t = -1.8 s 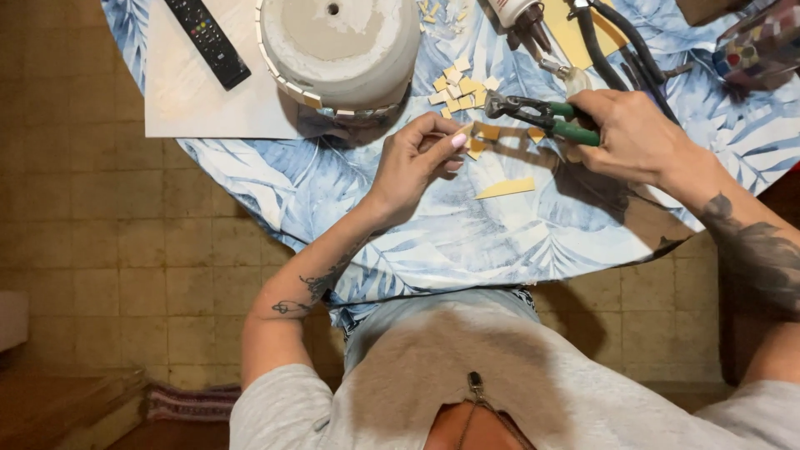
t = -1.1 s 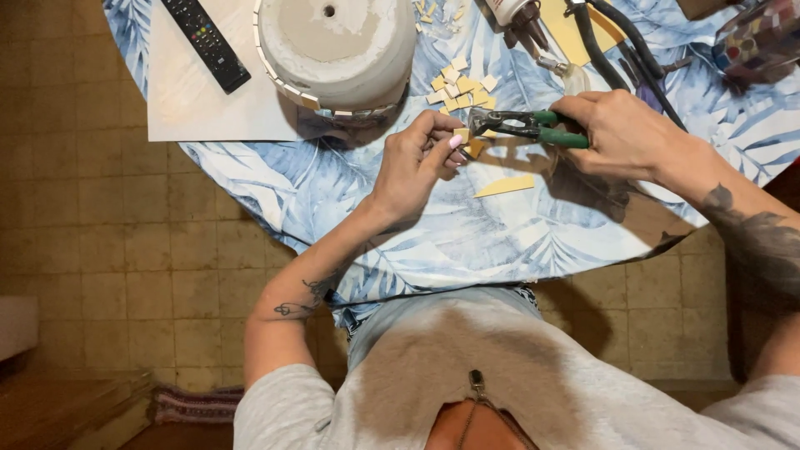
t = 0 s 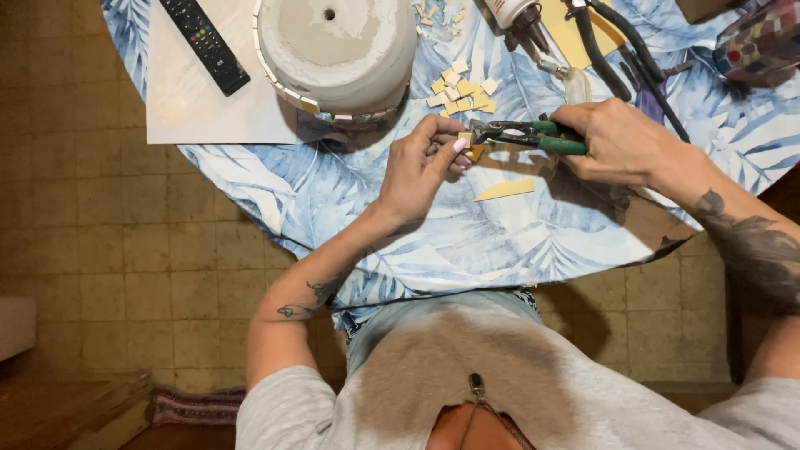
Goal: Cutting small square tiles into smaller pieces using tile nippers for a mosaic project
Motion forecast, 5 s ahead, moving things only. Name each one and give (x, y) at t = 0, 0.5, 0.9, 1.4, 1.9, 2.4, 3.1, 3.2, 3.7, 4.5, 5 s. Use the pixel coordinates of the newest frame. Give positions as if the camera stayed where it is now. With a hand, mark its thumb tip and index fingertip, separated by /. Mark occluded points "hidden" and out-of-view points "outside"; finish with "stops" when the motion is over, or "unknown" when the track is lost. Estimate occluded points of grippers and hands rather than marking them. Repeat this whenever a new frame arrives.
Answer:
green-handled tile nippers: (530, 134) (531, 130) (539, 127) (541, 130) (584, 111) (615, 104) (609, 111) (601, 114) (522, 130) (553, 127) (591, 126)
long tapered yellow tile strip: (506, 189) (506, 189) (506, 189) (506, 189) (506, 189) (506, 189) (515, 194) (516, 202) (497, 167) (491, 172) (465, 129)
left hand: (463, 140)/(463, 131) (457, 147)/(469, 120) (464, 140)/(477, 123) (477, 146)/(490, 138) (497, 110)/(500, 110) (488, 65)/(513, 47) (496, 188)/(497, 188) (488, 188)/(497, 194) (489, 175)/(490, 158) (512, 180)/(497, 156) (474, 126)/(471, 115)
right hand: (575, 150)/(574, 146) (574, 142)/(574, 146) (572, 141)/(574, 137) (577, 149)/(571, 135) (606, 145)/(605, 135) (618, 138)/(622, 123) (611, 145)/(618, 130) (606, 152)/(607, 135) (502, 182)/(505, 170) (526, 177)/(526, 186) (605, 151)/(606, 130)

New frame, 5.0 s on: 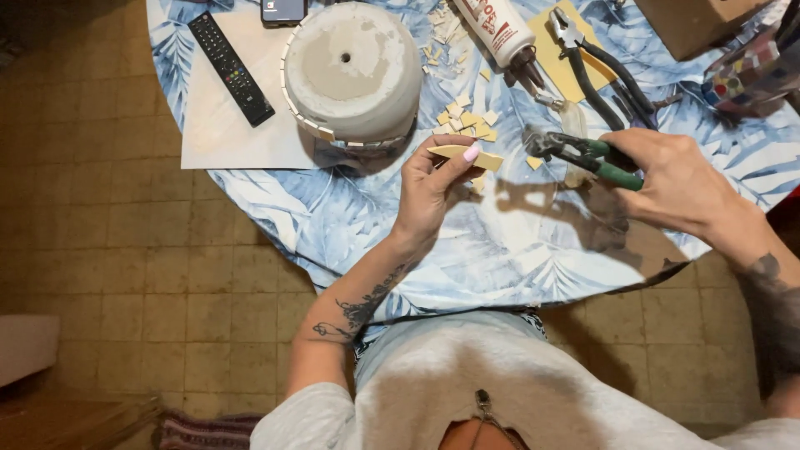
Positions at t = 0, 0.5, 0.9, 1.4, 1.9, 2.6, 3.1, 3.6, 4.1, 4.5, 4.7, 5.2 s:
green-handled tile nippers: (585, 154) (552, 170) (547, 174) (545, 179) (541, 181) (542, 185) (539, 184) (540, 187) (539, 191) (545, 181) (565, 167) (589, 155)
long tapered yellow tile strip: (466, 155) (462, 156) (459, 163) (458, 167) (456, 173) (457, 174) (455, 173) (459, 176) (457, 177) (456, 167) (459, 101) (481, 37)
left hand: (473, 152)/(471, 143) (468, 153)/(466, 143) (464, 159)/(464, 149) (463, 160)/(469, 143) (456, 167)/(483, 156) (459, 167)/(486, 160) (455, 167)/(481, 158) (460, 169)/(484, 160) (459, 169)/(483, 163) (458, 156)/(483, 151) (471, 96)/(497, 99) (496, 47)/(501, 49)
right hand: (599, 176)/(600, 157) (577, 184)/(570, 167) (577, 189)/(565, 171) (583, 195)/(588, 195) (575, 196)/(585, 198) (575, 200)/(578, 201) (574, 201)/(582, 202) (575, 206)/(584, 206) (570, 207)/(583, 206) (569, 207)/(562, 200) (573, 193)/(573, 190) (592, 186)/(592, 185)

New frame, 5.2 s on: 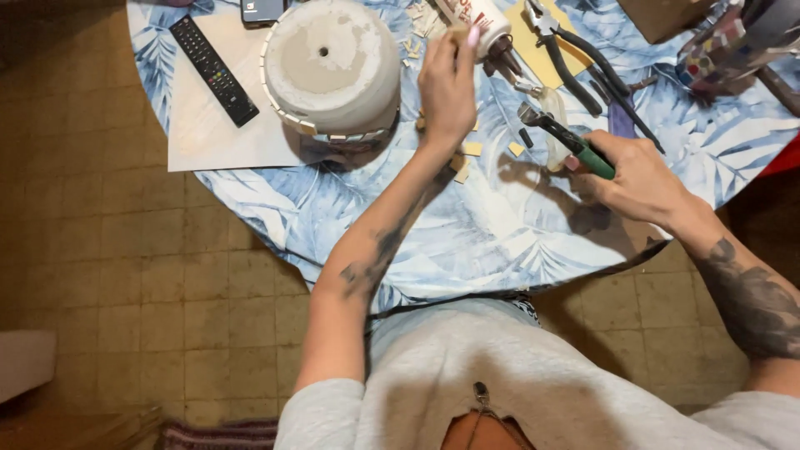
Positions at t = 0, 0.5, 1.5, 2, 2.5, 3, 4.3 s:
green-handled tile nippers: (569, 139) (530, 148) (524, 154) stops
long tapered yellow tile strip: (458, 27) (446, 130) (438, 143) (437, 148) stops
left hand: (471, 36)/(478, 39) (454, 130)/(454, 117) (445, 145)/(447, 133) stops
right hand: (574, 169)/(574, 168) (550, 167)/(549, 160) (554, 170)/(553, 169) (551, 177)/(551, 172) (554, 171)/(546, 166) (554, 176)/(536, 151) (551, 171)/(554, 176)

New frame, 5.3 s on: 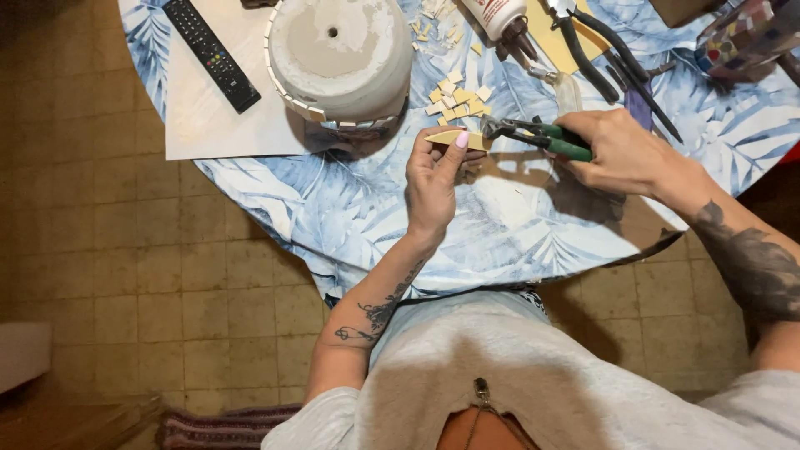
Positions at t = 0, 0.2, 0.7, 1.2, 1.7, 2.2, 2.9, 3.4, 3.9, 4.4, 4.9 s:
right hand: (567, 155)/(565, 151) (569, 157)/(567, 158) (567, 155)/(573, 158) (573, 157)/(577, 161) (571, 152)/(565, 148) (563, 155)/(558, 145) (559, 159)/(553, 145) (568, 158)/(568, 158) (566, 152)/(563, 148) (566, 158)/(554, 145) (558, 161)/(549, 146)

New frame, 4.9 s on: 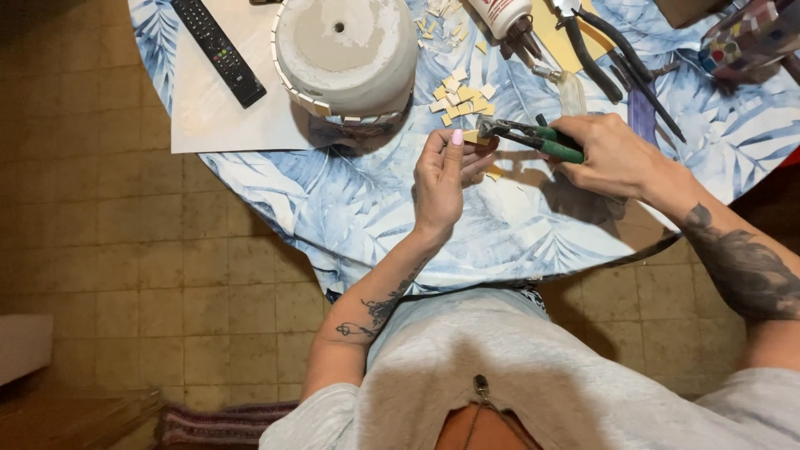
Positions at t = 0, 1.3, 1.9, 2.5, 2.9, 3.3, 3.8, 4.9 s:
green-handled tile nippers: (532, 136) (533, 140) (536, 144) (557, 132) (568, 122) (624, 99) (628, 101) (652, 40)
left hand: (458, 134)/(470, 142) (461, 136)/(473, 146) (459, 139)/(473, 148) (466, 143)/(471, 142) (470, 119)/(470, 123) (461, 114)/(466, 115) (465, 121)/(458, 109) (463, 130)/(459, 125)
right hand: (560, 158)/(552, 143) (567, 161)/(567, 160) (564, 160)/(564, 157) (576, 158)/(570, 151) (579, 150)/(576, 140) (613, 132)/(645, 107) (614, 134)/(666, 103) (638, 60)/(683, 18)

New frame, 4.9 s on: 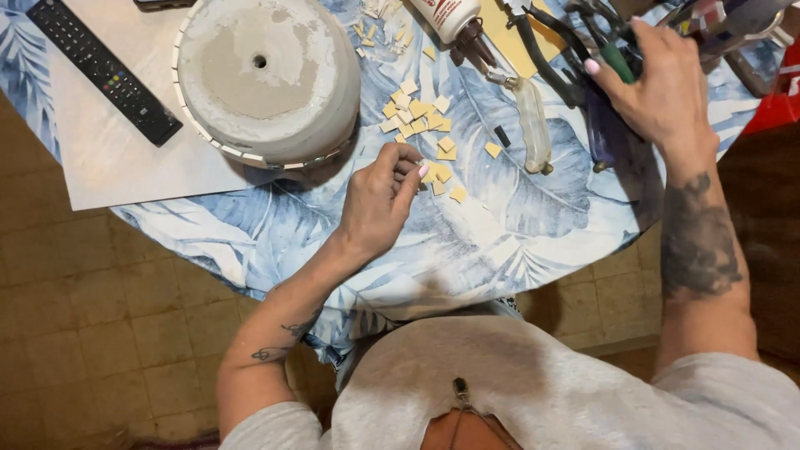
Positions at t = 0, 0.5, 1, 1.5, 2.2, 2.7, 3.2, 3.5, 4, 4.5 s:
small yellow tile square: (492, 149) (492, 149) (492, 149) (492, 149) (492, 149) (464, 152) hidden hidden hidden hidden
left hand: (422, 168)/(416, 161) (420, 165)/(412, 151) (416, 163)/(397, 153) (438, 207)/(439, 191) (422, 240)/(419, 217) (421, 200)/(422, 177) (413, 173)/(424, 171) (412, 171)/(419, 166) (408, 159)/(414, 146) (406, 132)/(416, 126)
right hand: (593, 67)/(635, 20) (524, 76)/(543, 38) (428, 159)/(424, 147) (432, 99)/(419, 59) (509, 180)/(500, 166) (477, 165)/(465, 143) (453, 159)/(432, 140) (456, 158)/(436, 141) (445, 128)/(426, 94) (479, 170)/(467, 155)

